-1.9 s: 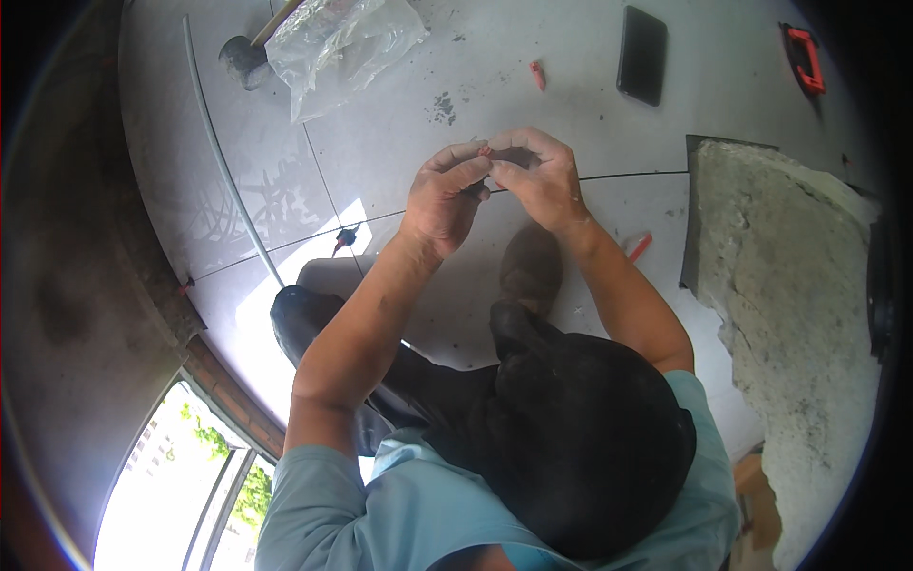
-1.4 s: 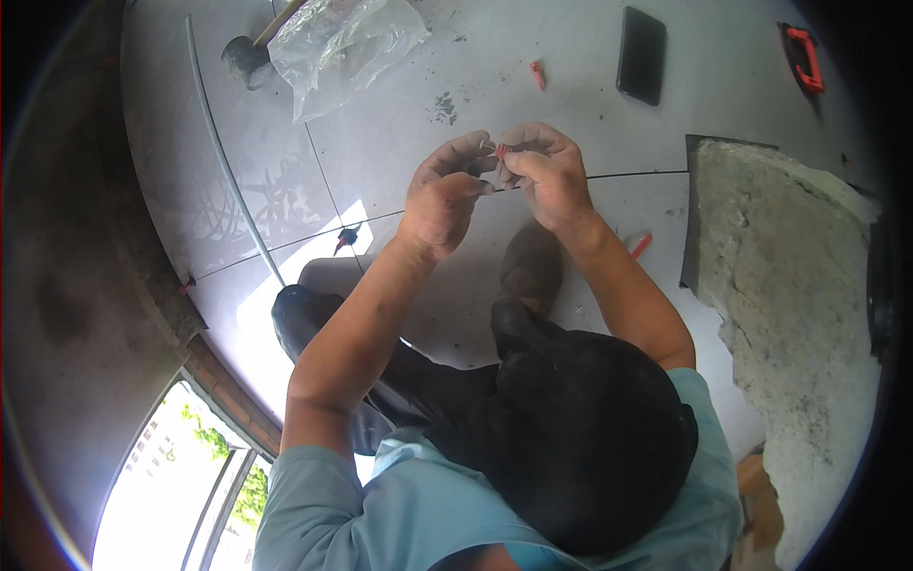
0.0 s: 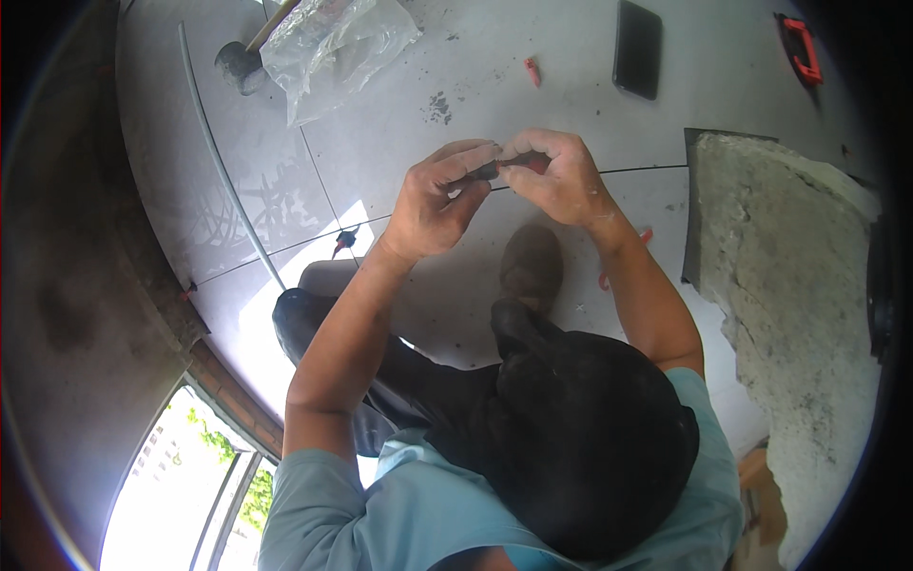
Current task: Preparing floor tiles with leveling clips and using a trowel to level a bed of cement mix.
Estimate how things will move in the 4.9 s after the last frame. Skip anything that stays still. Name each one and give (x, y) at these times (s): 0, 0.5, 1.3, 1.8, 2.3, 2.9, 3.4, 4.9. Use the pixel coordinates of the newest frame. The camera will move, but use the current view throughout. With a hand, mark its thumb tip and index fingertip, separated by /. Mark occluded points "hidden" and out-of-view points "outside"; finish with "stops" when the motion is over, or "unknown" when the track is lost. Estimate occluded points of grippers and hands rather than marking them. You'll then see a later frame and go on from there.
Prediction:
red and black tile leveling clip: (502, 167) (501, 167) (488, 171) (499, 163) (497, 160) (498, 164) (502, 171) (534, 172)
left hand: (481, 187)/(492, 149) (485, 187)/(487, 147) (483, 187)/(492, 152) (486, 177)/(491, 142) (464, 158)/(464, 111) (488, 181)/(474, 130) (483, 173)/(478, 149) (519, 178)/(513, 136)
right hand: (511, 168)/(505, 158) (511, 167)/(503, 156) (506, 159)/(506, 168) (509, 170)/(515, 159) (504, 166)/(504, 162) (503, 175)/(505, 162) (506, 179)/(504, 159) (555, 163)/(540, 161)

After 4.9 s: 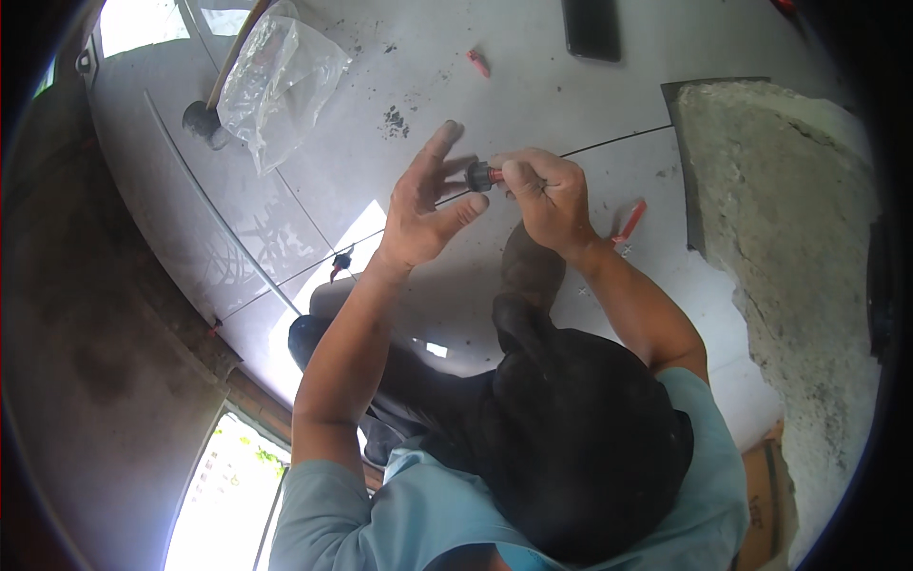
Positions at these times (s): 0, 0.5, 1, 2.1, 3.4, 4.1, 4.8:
red and black tile leveling clip: (488, 176) (510, 158) (526, 163) (575, 152) hidden hidden hidden
left hand: (474, 185)/(465, 140) (502, 179)/(493, 132) (507, 171)/(501, 130) (568, 137)/(565, 144) (633, 148)/(628, 143) stops
right hand: (506, 163)/(495, 162) (535, 151)/(521, 153) (547, 149)/(533, 156) (593, 176)/(611, 144) (633, 154)/(639, 140) stops

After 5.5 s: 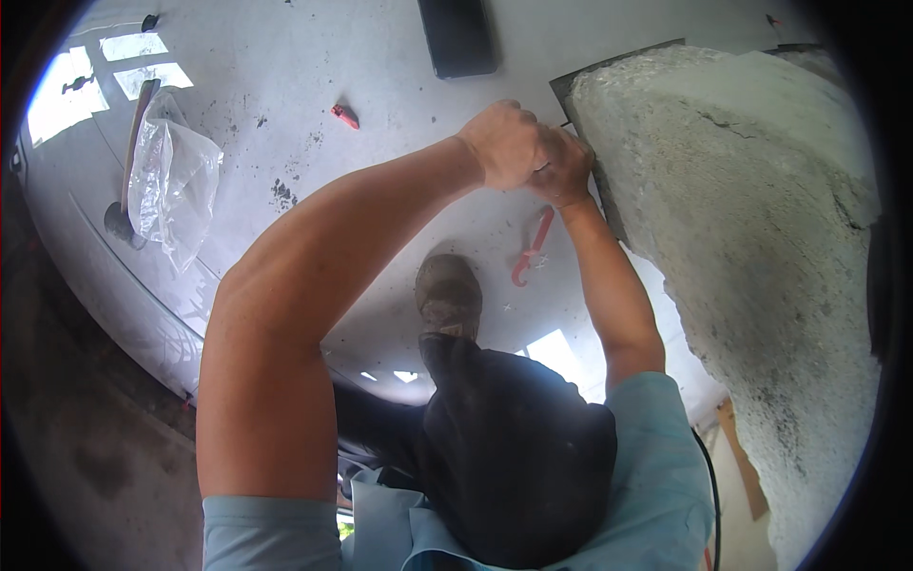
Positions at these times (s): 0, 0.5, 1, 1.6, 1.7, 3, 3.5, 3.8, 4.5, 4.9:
red plastic hook wrench: (534, 247) (534, 247) (580, 177) (541, 152) (544, 153) hidden hidden (556, 169) (481, 199) (489, 196)
left hand: (522, 160)/(530, 152) (467, 175)/(484, 134) unknown
right hand: (522, 151)/(534, 146) (547, 225)/(540, 213) (567, 195)/(571, 199) (550, 148)/(552, 148) (552, 148)/(552, 147) (519, 165)/(524, 174) (510, 164)/(519, 166) (544, 182)/(547, 175) (515, 198)/(512, 141) (519, 190)/(520, 134)

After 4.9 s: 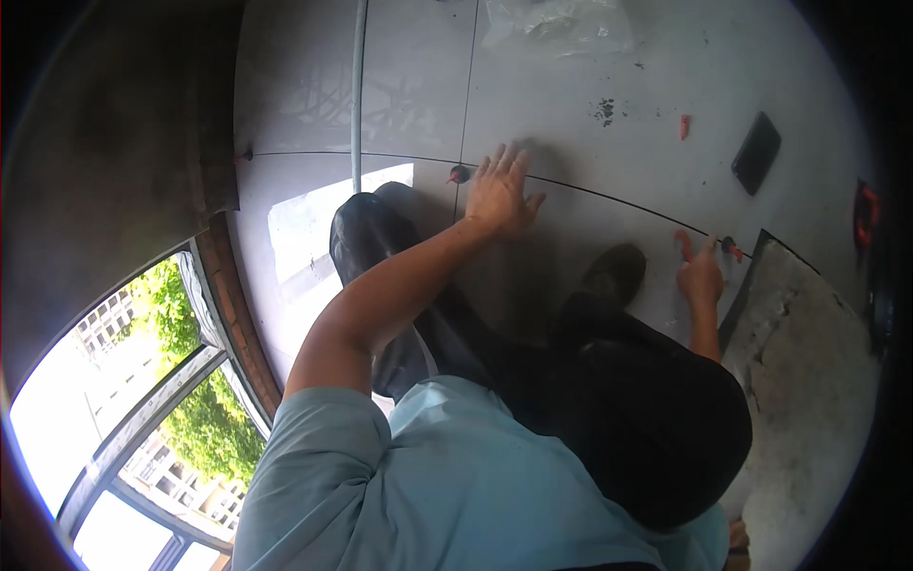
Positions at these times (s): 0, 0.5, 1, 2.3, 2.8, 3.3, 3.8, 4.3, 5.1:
clear plastic bag of clips: (556, 24) (556, 24) (556, 24) (629, 5) (638, 19) stops
red and black tile leveling clip: hidden hidden hidden hidden (647, 45) (632, 72) (627, 103) (634, 124) (626, 143)
right hand: (689, 262)/(715, 232) (693, 250)/(706, 228) (734, 129)/(741, 116) (615, 7)/outside (666, 57)/(661, 56) (637, 77)/(642, 71) (636, 110)/(630, 103) (642, 130)/(636, 122) (645, 154)/(644, 153)

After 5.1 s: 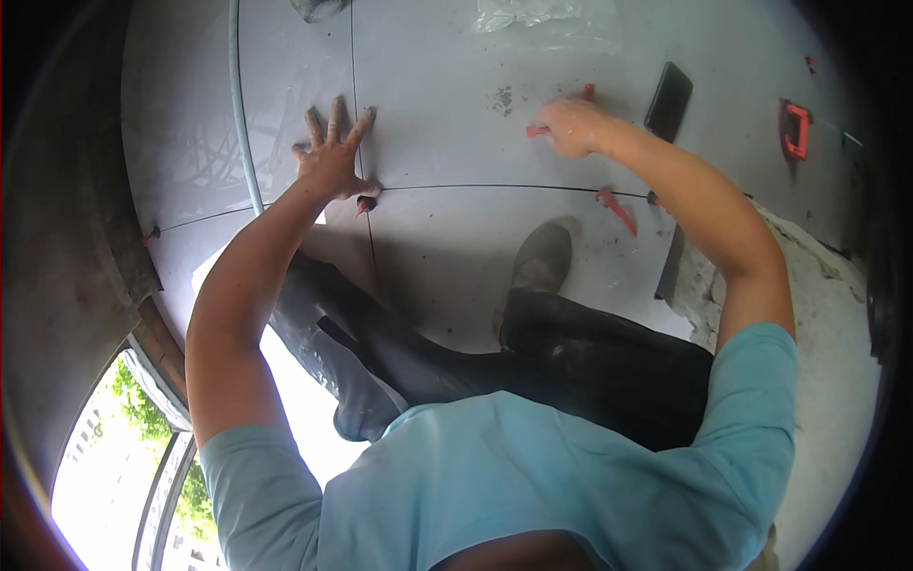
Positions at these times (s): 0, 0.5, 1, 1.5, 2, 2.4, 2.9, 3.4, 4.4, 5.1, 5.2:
red plastic hook wrench: (618, 211) (618, 211) (608, 199) (665, 124) (675, 111) (674, 85) (700, 75) outside (775, 20) outside outside
black smartphone: (668, 103) (668, 103) (668, 103) (686, 104) (697, 100) (694, 77) (710, 58) outside outside hidden outside
clear plastic bag of clips: (546, 23) (546, 23) (546, 23) (546, 23) (546, 23) (546, 23) (534, 9) outside hidden hidden hidden
left hand: (367, 189)/(369, 113) (349, 191)/(368, 121) (360, 163)/(367, 105) (346, 121)/(354, 68) (328, 145)/(332, 94) (242, 129)/(243, 89) (520, 36)/(538, 31) outside unknown
right hand: (560, 137)/(558, 136) (547, 125)/(544, 116) (614, 192)/(628, 175) (645, 131)/(688, 133) (663, 121)/(699, 124) (668, 101)/(701, 103) (688, 81)/(721, 90) outside (758, 4)/(760, 20) outside outside

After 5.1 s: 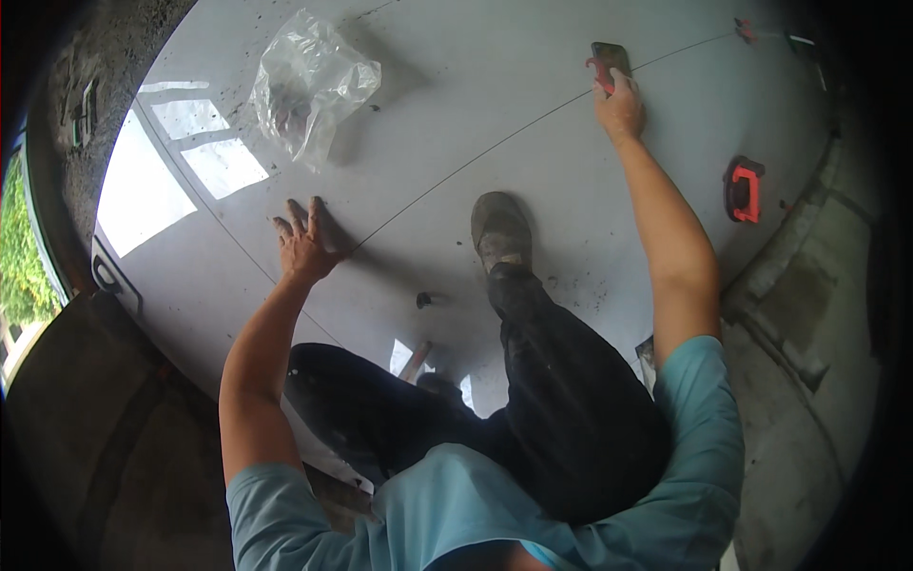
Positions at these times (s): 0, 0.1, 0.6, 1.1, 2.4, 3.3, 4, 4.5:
red plastic hook wrench: (601, 76) (562, 104) (525, 142) (526, 136) (512, 133) (484, 186) stops
rubber mallet with wooden handle: (415, 363) (415, 363) (415, 363) (415, 363) (415, 363) (415, 363) (416, 389) (306, 184)
long gray plastic pipe: (311, 367) (311, 367) (311, 367) (311, 367) (311, 367) (311, 367) (355, 367) (273, 315)
left hand: (345, 255)/(315, 195) (351, 249)/(323, 192) (397, 266)/(350, 256) unknown
right hand: (597, 82)/(614, 69) (565, 112)/(568, 93) (525, 150)/(519, 125) (528, 147)/(522, 122) (509, 155)/(501, 111) (668, 183)/(671, 159) (432, 375)/(423, 366) (342, 190)/(341, 173)

